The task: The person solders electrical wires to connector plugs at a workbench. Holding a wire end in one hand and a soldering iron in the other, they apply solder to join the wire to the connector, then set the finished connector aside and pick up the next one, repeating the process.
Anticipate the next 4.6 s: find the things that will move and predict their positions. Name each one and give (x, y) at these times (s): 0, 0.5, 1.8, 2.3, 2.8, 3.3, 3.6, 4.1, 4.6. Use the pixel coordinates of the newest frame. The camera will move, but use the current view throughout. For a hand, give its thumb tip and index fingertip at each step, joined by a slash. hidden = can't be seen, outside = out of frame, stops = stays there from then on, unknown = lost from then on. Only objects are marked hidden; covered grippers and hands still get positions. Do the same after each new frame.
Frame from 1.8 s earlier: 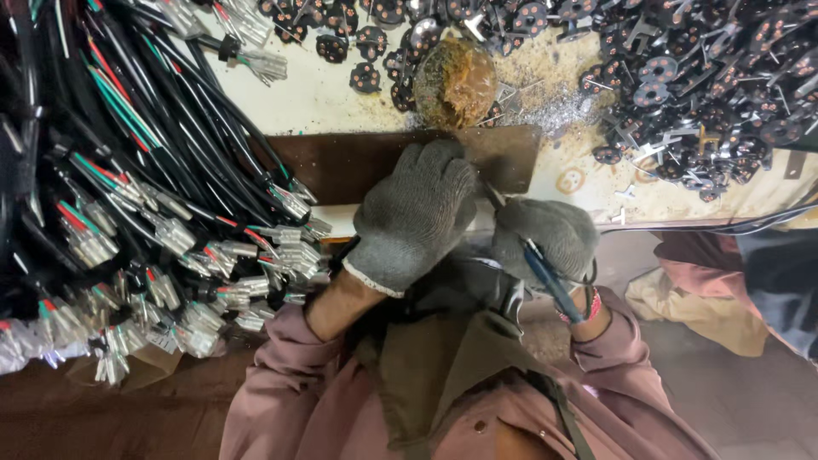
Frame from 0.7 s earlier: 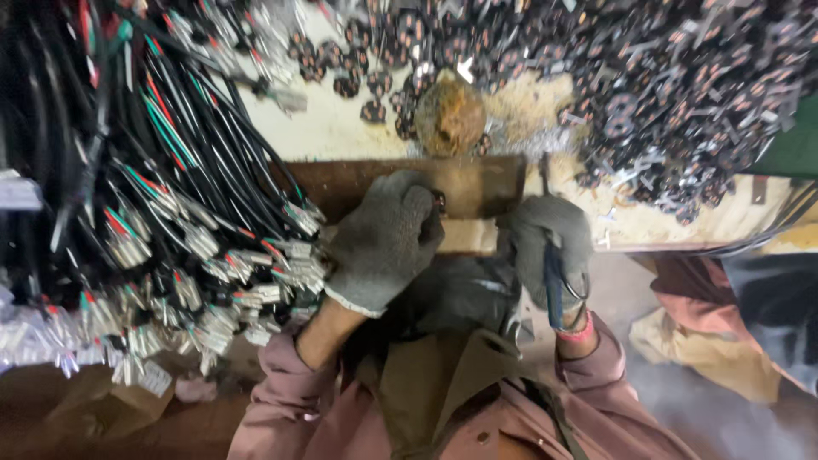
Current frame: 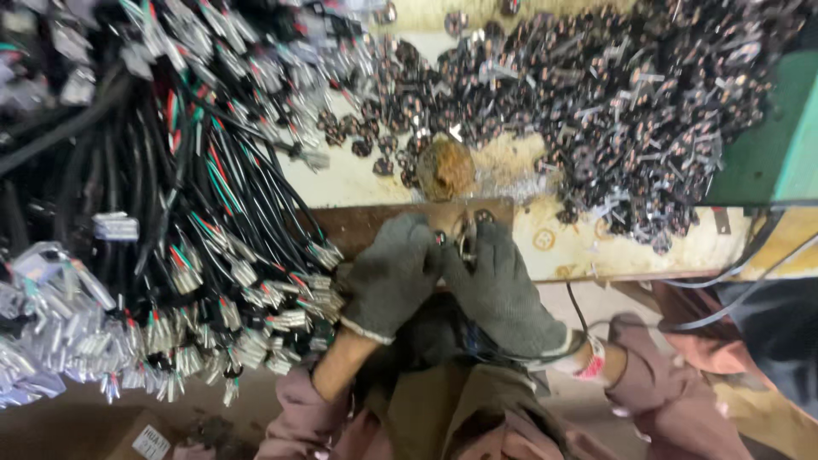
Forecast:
blue-handled soldering iron: (468, 275) (544, 277) (551, 256) (547, 301) (535, 282) (538, 295) (538, 295) (534, 288) (546, 288)
black cable with colored wires: hidden hidden (194, 173) (474, 289) (456, 281) (462, 276) (462, 269) (463, 275) (468, 286)
left hand: (438, 247)/(426, 249) (459, 263)/(453, 246) (284, 237)/(278, 205) (460, 323)/(461, 294) (453, 292)/(453, 272) (457, 288)/(454, 268) (452, 281)/(450, 267) (455, 284)/(455, 266) (461, 294)/(463, 285)
right hand: (464, 250)/(446, 225) (505, 253)/(515, 244) (522, 233)/(547, 222) (522, 272)/(522, 262) (497, 297)/(532, 254) (476, 285)/(485, 269) (476, 283)/(487, 270) (472, 286)/(491, 271) (483, 289)/(494, 267)

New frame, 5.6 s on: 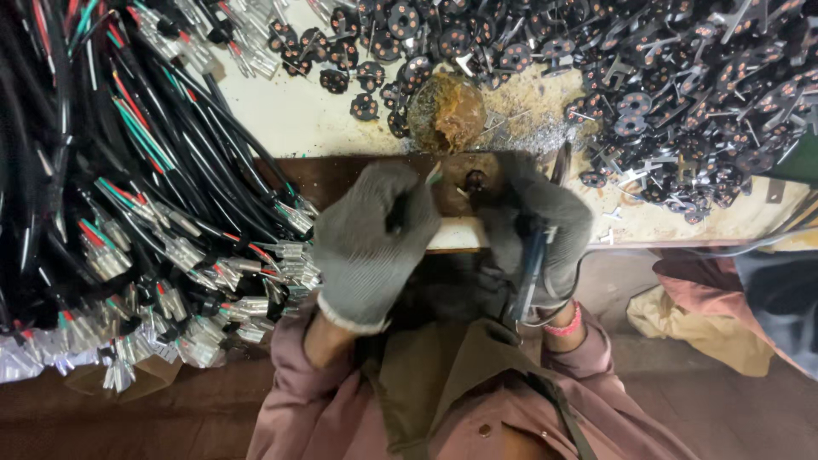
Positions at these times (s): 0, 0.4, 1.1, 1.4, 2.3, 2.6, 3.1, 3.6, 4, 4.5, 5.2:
blue-handled soldering iron: (539, 239) (513, 239) (505, 270) (509, 268) (521, 267) (508, 267) (514, 264) (561, 265) (602, 288) (528, 242) (542, 249)
round black connector disc: (476, 181) (476, 181) (449, 190) (450, 191) (452, 189) (448, 189) (452, 187) (450, 192) (465, 198) stops
black cable with colored wires: (428, 181) (438, 184) (444, 192) hidden hidden hidden hidden hidden hidden hidden (453, 223)
left hand: (431, 182)/(415, 177) (440, 210)/(434, 198) (448, 210)/(440, 195) (453, 223)/(445, 198) (455, 209)/(443, 202) (454, 222)/(445, 195) (450, 209)/(445, 192) (447, 214)/(441, 201) (463, 207)/(456, 201) (465, 216)/(448, 205) (454, 234)/(442, 204)
right hand: (485, 210)/(497, 177) (467, 228)/(485, 188) (475, 254)/(486, 236) (477, 257)/(488, 233) (489, 242)/(504, 225) (478, 252)/(491, 235) (483, 249)/(492, 233) (543, 240)/(548, 217) (577, 232)/(579, 219) (488, 212)/(494, 192) (473, 227)/(484, 217)

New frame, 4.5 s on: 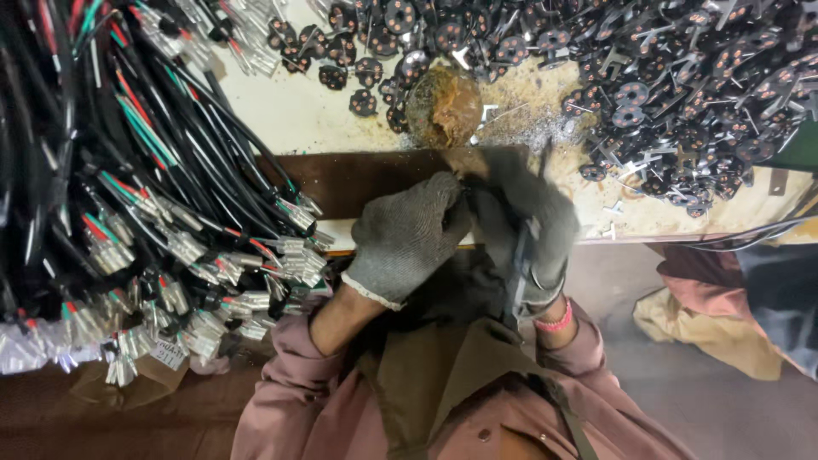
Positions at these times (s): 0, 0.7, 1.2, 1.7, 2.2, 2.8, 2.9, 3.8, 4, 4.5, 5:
blue-handled soldering iron: (529, 236) (543, 244) (536, 252) (536, 233) (576, 240) (520, 242) (515, 236) (516, 228) (517, 227) (524, 264) (509, 273)
round black connector disc: (465, 183) (466, 182) (445, 175) (457, 173) (356, 93) (443, 183) (459, 189) stops
black cable with colored wires: hidden (453, 218) (450, 211) (461, 213) (393, 133) (453, 221) (462, 227) (461, 194) (461, 192) hidden hidden
left hand: (465, 212)/(449, 201) (454, 229)/(442, 199) (444, 217)/(443, 206) (450, 221)/(447, 211) (395, 156)/(396, 150) (442, 222)/(446, 214) (449, 229)/(447, 220) (449, 207)/(447, 188) (452, 201)/(449, 183) (454, 200)/(450, 181) (462, 214)/(454, 191)
right hand: (489, 208)/(494, 187) (474, 223)/(484, 213) (475, 231)/(508, 211) (476, 224)/(497, 210) (545, 217)/(577, 215) (481, 208)/(489, 187) (476, 210)/(485, 187) (467, 207)/(472, 173) (463, 208)/(470, 171) (488, 246)/(495, 223) (492, 264)/(496, 245)

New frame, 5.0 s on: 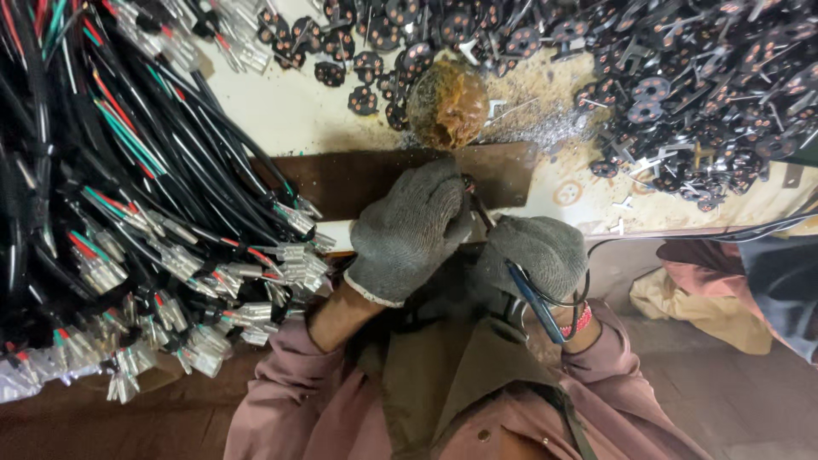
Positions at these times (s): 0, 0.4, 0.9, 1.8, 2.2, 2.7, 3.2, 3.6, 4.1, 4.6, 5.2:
blue-handled soldering iron: (514, 268) (524, 258) (526, 260) (517, 268) (582, 256) (614, 174) (603, 171) (570, 235) (477, 265) (546, 234) (596, 249)
round black connector disc: (467, 184) (470, 177) (470, 179) (469, 187) (467, 182) (432, 191) (432, 188) (431, 184) (431, 189) (460, 187) (437, 192)
round black connector disc: hidden hidden hidden hidden hidden hidden hidden (508, 158) (501, 155) (483, 196) (491, 181)
left hand: (467, 210)/(459, 188) (465, 206)/(461, 181) (469, 209)/(460, 182) (464, 203)/(458, 188) (458, 206)/(455, 189) (428, 209)/(423, 197) (430, 202)/(425, 195) (428, 193)/(422, 190) (427, 205)/(427, 190) (455, 208)/(451, 192) (437, 212)/(437, 196)
right hand: (496, 259)/(501, 241) (492, 243)/(503, 226) (490, 253)/(492, 238) (485, 254)/(497, 239) (542, 230)/(554, 221) (568, 131)/(595, 127) (571, 110)/(602, 108) (520, 173)/(576, 167) (481, 201)/(476, 179) (504, 197)/(498, 183) (567, 193)/(557, 197)

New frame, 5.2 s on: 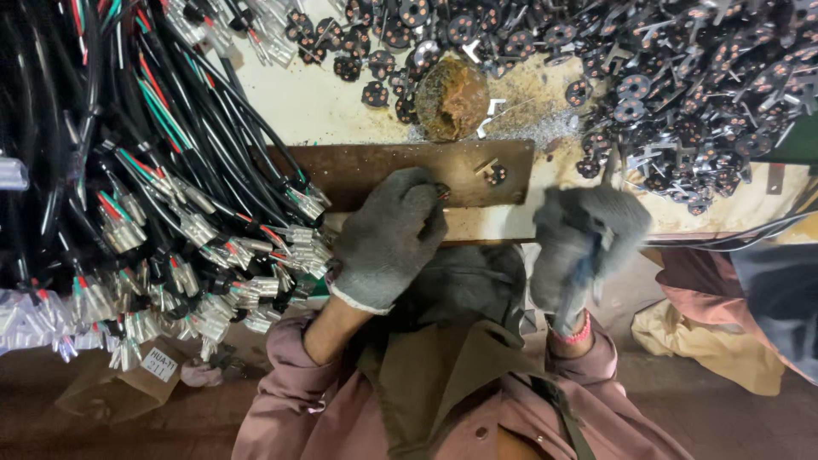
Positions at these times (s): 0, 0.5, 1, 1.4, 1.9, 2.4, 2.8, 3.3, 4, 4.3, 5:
blue-handled soldering iron: (593, 249) (561, 230) (582, 199) (570, 208) (564, 204) (628, 299) (557, 270) (579, 272) (549, 260) (543, 275) (554, 262)
black cable with colored wires: hidden hidden hidden (251, 110) (249, 227) (446, 282) (479, 248) (472, 239) (457, 230) (462, 257) (464, 249)
left hand: (440, 211)/(440, 195) (413, 254)/(404, 229) (421, 193)/(404, 134) (297, 151)/(264, 112) (312, 277)/(266, 230) (398, 337)/(413, 297) (437, 313)/(454, 258) (459, 250)/(458, 239) (444, 235)/(444, 214) (454, 265)/(456, 244) (453, 257)/(450, 241)
right hand: (563, 195)/(554, 201) (512, 197)/(531, 186) (551, 186)/(529, 206) (539, 180)/(569, 172) (539, 176)/(564, 172) (634, 220)/(631, 232) (530, 239)/(525, 227) (542, 237)/(539, 218) (503, 243)/(511, 224) (493, 247)/(505, 227) (517, 276)/(541, 234)

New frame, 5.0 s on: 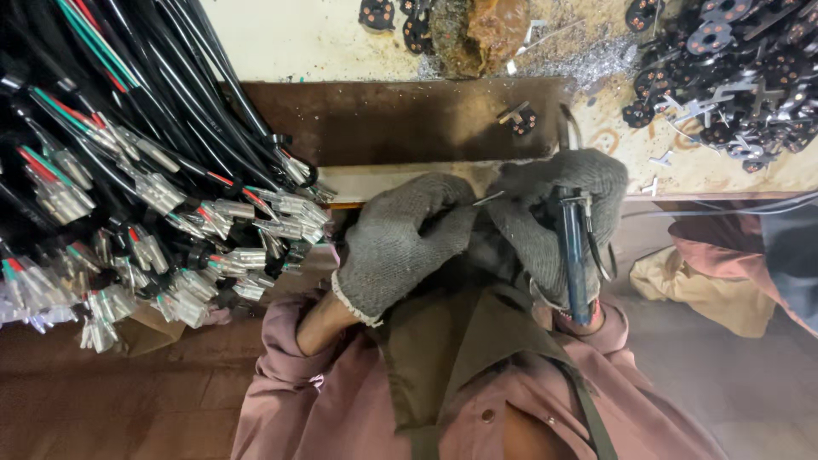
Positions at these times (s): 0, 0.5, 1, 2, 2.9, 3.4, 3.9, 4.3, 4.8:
blue-handled soldering iron: (573, 217) (587, 225) (577, 199) (547, 233) (533, 215) (537, 218) (538, 218) (538, 214) (545, 220)
round black connector disc: (523, 121) (523, 121) (524, 118) (486, 120) (489, 135) (482, 127) (481, 124) stops
black cable with colored wires: (476, 203) (444, 191) (459, 87) (467, 143) hidden hidden hidden hidden hidden
left hand: (465, 214)/(462, 197) (466, 182)/(456, 174) (461, 99)/(437, 96) (471, 154)/(465, 138) (473, 154)/(476, 132) (471, 163)/(476, 130) (471, 164)/(477, 131) (472, 157)/(475, 129) (475, 162)/(472, 136)
right hand: (530, 231)/(560, 185) (539, 174)/(560, 174) (503, 159)/(530, 121) (510, 221)/(519, 206) (494, 201)/(512, 174) (502, 211)/(522, 181) (496, 211)/(517, 180) (497, 199)/(515, 175) (509, 205)/(523, 195)

